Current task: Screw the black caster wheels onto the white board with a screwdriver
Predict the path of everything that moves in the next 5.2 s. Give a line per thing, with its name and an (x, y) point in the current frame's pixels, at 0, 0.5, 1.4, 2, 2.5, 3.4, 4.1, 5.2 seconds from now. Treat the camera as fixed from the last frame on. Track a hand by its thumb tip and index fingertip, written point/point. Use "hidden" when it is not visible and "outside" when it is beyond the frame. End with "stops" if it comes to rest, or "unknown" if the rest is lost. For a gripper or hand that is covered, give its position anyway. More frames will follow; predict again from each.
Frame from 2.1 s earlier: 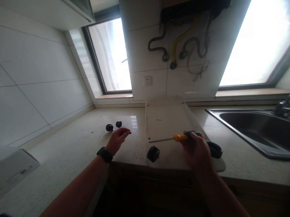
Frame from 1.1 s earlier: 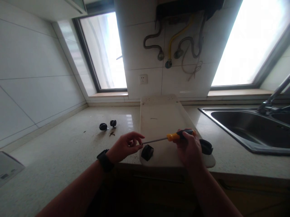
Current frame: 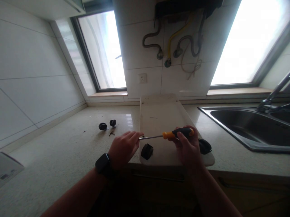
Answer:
orange and black screwdriver: (169, 135) (168, 134) (175, 130) (177, 130) (159, 130) (147, 129) (144, 132) (145, 133)
black caster wheel: (147, 151) (147, 151) (146, 148) (141, 147) (140, 146) (140, 147) stops
small metal screw: (139, 139) (136, 137) (144, 127) (154, 143) (146, 145) hidden hidden hidden
left hand: (138, 141)/(143, 135) (136, 140)/(140, 131) (144, 156)/(147, 144) (140, 154)/(144, 144) (139, 154)/(143, 143) (139, 154)/(142, 142) (138, 156)/(140, 144) (138, 157)/(141, 142)
right hand: (178, 132)/(186, 128) (178, 132)/(184, 129) (186, 131)/(195, 128) (180, 128)/(195, 111) (160, 132)/(164, 112) (153, 129)/(140, 112) (150, 129)/(133, 112) (147, 134)/(130, 116)

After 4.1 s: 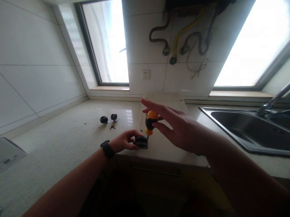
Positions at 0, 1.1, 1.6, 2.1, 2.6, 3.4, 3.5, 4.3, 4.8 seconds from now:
orange and black screwdriver: (150, 125) (151, 127) (150, 124) (147, 124) (143, 119) (143, 121) (144, 119) (148, 122) (149, 124)
left hand: (139, 149)/(142, 138) (140, 151)/(142, 137) (155, 139)/(151, 133) (149, 133)/(149, 134) (151, 131)/(148, 129) (151, 135)/(147, 136) (150, 134)/(147, 133) (153, 135)/(149, 133) (151, 135)/(152, 133)
right hand: (156, 124)/(141, 106) (153, 128)/(137, 109) (143, 128)/(151, 119) (150, 127)/(134, 113) (138, 122)/(137, 115) (137, 124)/(142, 114) (142, 124)/(140, 114) (144, 126)/(148, 115) (153, 123)/(147, 118)

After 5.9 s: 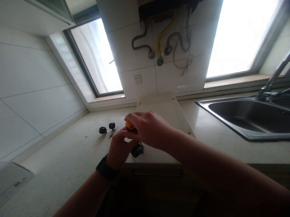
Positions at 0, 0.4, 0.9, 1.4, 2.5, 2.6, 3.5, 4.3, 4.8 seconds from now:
right hand: (122, 134)/(128, 125) (133, 133)/(116, 124) (122, 135)/(128, 123) (130, 133)/(119, 129) (127, 133)/(128, 125) (124, 133)/(128, 122) (128, 133)/(122, 127) (128, 132)/(115, 117) (123, 132)/(126, 121)

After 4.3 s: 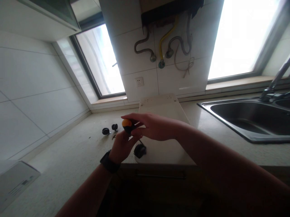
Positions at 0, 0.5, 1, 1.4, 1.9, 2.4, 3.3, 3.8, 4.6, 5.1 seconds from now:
orange and black screwdriver: (130, 128) (132, 126) (131, 128) (133, 128) (131, 127) (130, 127) (176, 113) (199, 131) (219, 147) (220, 147)
black caster wheel: (140, 151) (140, 151) (140, 151) (140, 151) (140, 151) (140, 151) (139, 148) (138, 141) (138, 136) (138, 136)
left hand: (141, 135)/(141, 133) (140, 136)/(144, 133) (141, 138)/(137, 137) (142, 138)/(140, 137) (141, 139)/(136, 143) (140, 138)/(136, 144) (142, 154)/(143, 146) (141, 147)/(143, 140) (131, 138)/(128, 132) (183, 150)/(191, 155)
right hand: (133, 133)/(120, 119) (127, 133)/(130, 122) (125, 136)/(130, 123) (134, 132)/(125, 128) (129, 133)/(128, 127) (130, 133)/(130, 127) (186, 102)/(191, 91) unknown

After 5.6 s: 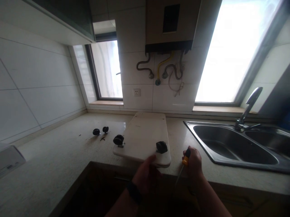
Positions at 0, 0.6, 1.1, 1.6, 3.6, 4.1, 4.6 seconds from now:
orange and black screwdriver: (185, 161) (185, 162) (187, 161) (187, 165) hidden hidden (180, 188)
white board: (145, 134) (137, 143) (136, 142) (137, 139) hidden hidden (146, 144)
black caster wheel: (119, 140) (106, 133) (106, 127) (107, 126) hidden hidden (136, 117)
left hand: (154, 155)/(159, 161) (118, 162)/(120, 169) (89, 170)/(90, 157) (97, 162)/(95, 150) (115, 154)/(115, 151) (145, 174)/(154, 181) (150, 167)/(156, 163)
right hand: (189, 146)/(188, 151) (189, 147)/(188, 150) (190, 146)/(187, 147) (185, 147)/(182, 142) unknown

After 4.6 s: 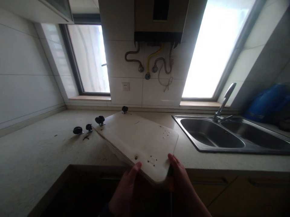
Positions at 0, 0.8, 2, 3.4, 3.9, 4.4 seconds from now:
orange and black screwdriver: (171, 179) (186, 171) (173, 163) (161, 152) (165, 149) (177, 125)
white board: (137, 139) (141, 144) (133, 137) (133, 128) stops
black caster wheel: (125, 109) (135, 109) (142, 108) (146, 105) stops
left hand: (141, 162)/(147, 157) (118, 167)/(130, 166) (99, 153)/(102, 143) (102, 135)/(106, 130) unknown
right hand: (168, 154)/(165, 155) (184, 150)/(177, 145) (163, 164)/(164, 149) (150, 150)/(155, 140) (156, 144)/(160, 135) (183, 121)/(179, 126)

